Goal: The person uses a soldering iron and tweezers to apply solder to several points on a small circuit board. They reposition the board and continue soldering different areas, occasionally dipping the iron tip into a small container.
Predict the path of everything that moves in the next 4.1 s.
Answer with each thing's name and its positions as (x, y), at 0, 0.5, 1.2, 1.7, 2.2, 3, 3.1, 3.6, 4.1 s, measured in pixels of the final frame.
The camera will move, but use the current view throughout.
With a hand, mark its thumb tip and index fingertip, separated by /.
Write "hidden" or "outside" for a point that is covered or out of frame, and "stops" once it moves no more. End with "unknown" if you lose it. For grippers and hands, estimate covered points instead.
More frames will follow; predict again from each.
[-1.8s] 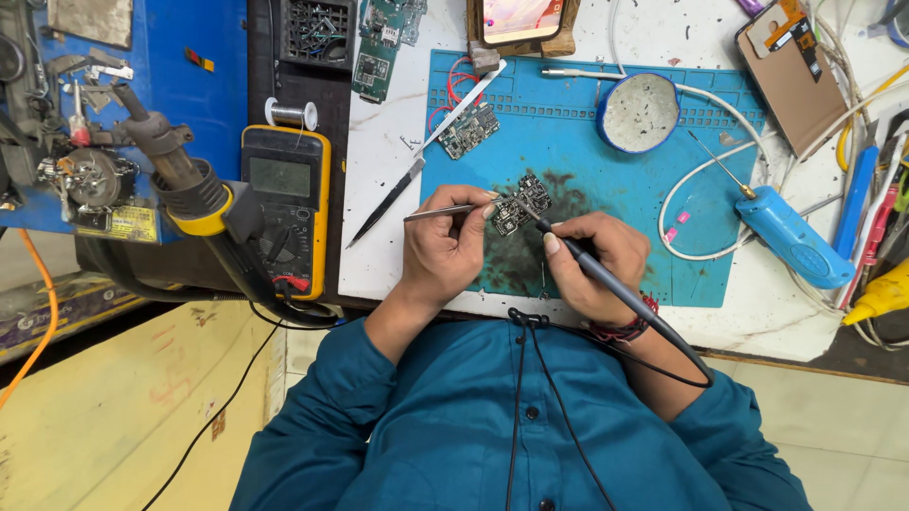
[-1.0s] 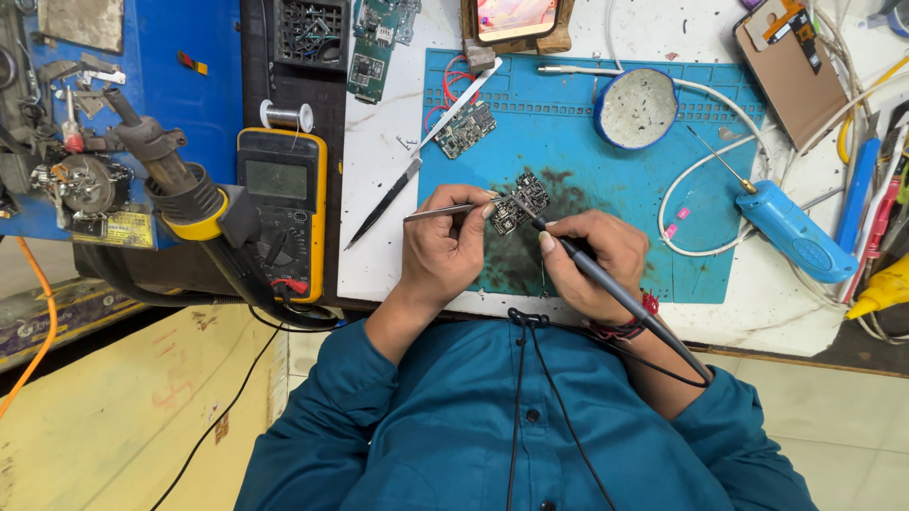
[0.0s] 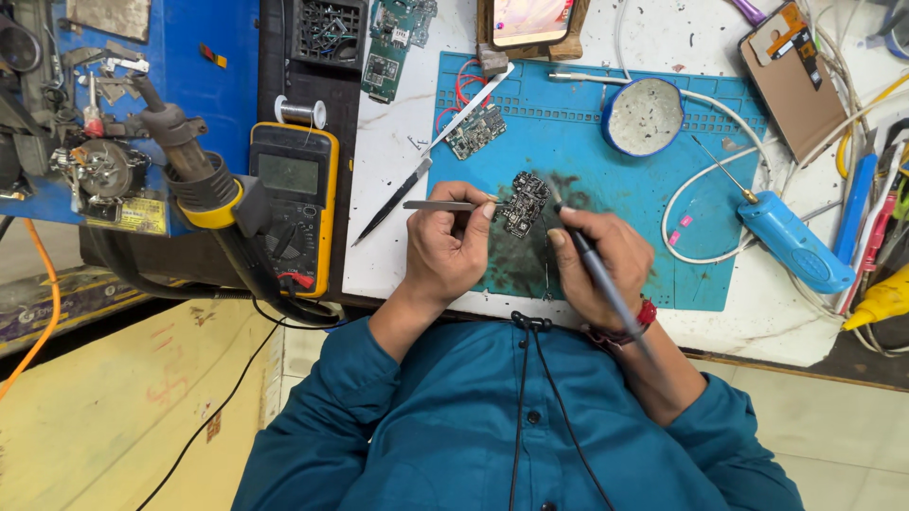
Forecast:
grey soldering iron: (596, 271) (593, 284) (593, 285) (589, 285) (588, 286) stops
right hand: (552, 228)/(568, 214) (540, 239)/(547, 231) (538, 239)/(546, 229) (537, 240)/(544, 230) (534, 242)/(542, 232) stops

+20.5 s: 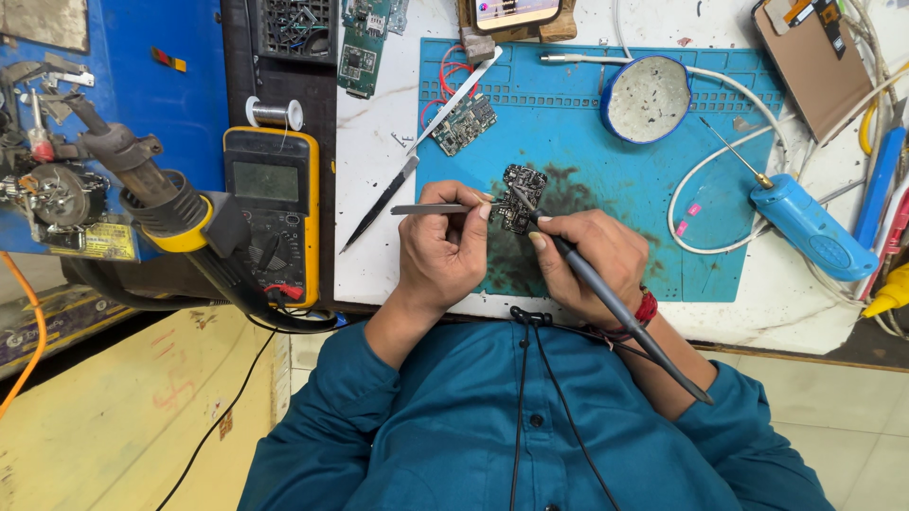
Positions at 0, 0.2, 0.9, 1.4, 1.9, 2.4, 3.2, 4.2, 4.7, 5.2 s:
right hand: (536, 234)/(547, 223) (539, 232)/(549, 222) (541, 235)/(551, 226) (538, 238)/(547, 229) (535, 241)/(545, 233) (535, 242)/(544, 233) (537, 245)/(546, 236) stops

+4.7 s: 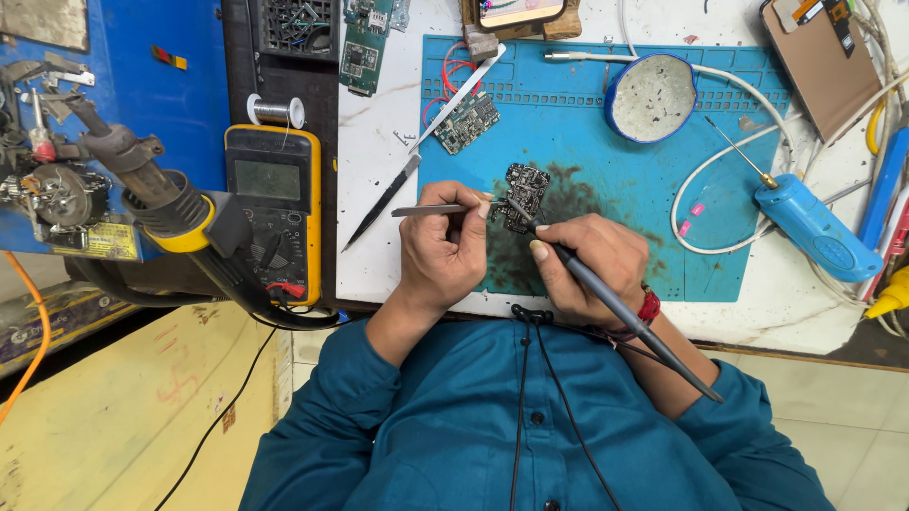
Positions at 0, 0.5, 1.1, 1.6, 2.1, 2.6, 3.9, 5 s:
grey soldering iron: (598, 285) (600, 287) (598, 286) (599, 283) (576, 276) (585, 267) (607, 283) (617, 268)
right hand: (537, 241)/(547, 233) (538, 241)/(548, 235) (538, 239)/(548, 231) (538, 241)/(547, 232) (538, 229)/(544, 206) (549, 228)/(566, 205) (544, 238)/(550, 229) (552, 231)/(556, 222)

